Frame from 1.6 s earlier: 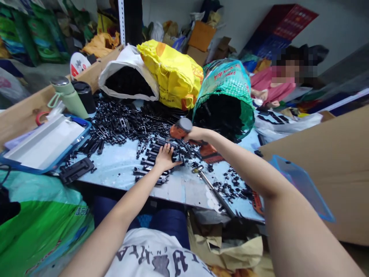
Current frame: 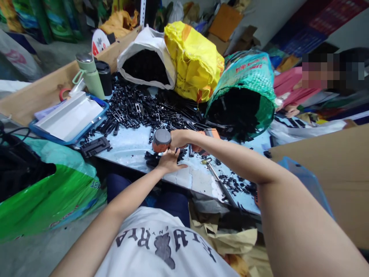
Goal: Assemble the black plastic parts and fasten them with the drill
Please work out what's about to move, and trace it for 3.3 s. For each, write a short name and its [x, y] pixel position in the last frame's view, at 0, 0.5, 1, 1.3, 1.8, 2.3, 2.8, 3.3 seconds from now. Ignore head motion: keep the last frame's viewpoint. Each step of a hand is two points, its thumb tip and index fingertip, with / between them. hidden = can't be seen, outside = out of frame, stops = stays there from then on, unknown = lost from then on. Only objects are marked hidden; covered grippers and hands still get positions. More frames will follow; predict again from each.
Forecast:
orange and grey cordless drill: [182, 137] [177, 149] [224, 130] [223, 129] [221, 136] [222, 148] [217, 158] [261, 181]
left hand: [187, 167]/[179, 150] [186, 165]/[181, 151] [181, 143]/[180, 134] [180, 143]/[179, 134] [180, 147]/[180, 139] [177, 171]/[175, 152] [173, 170]/[175, 157] [176, 169]/[176, 162]

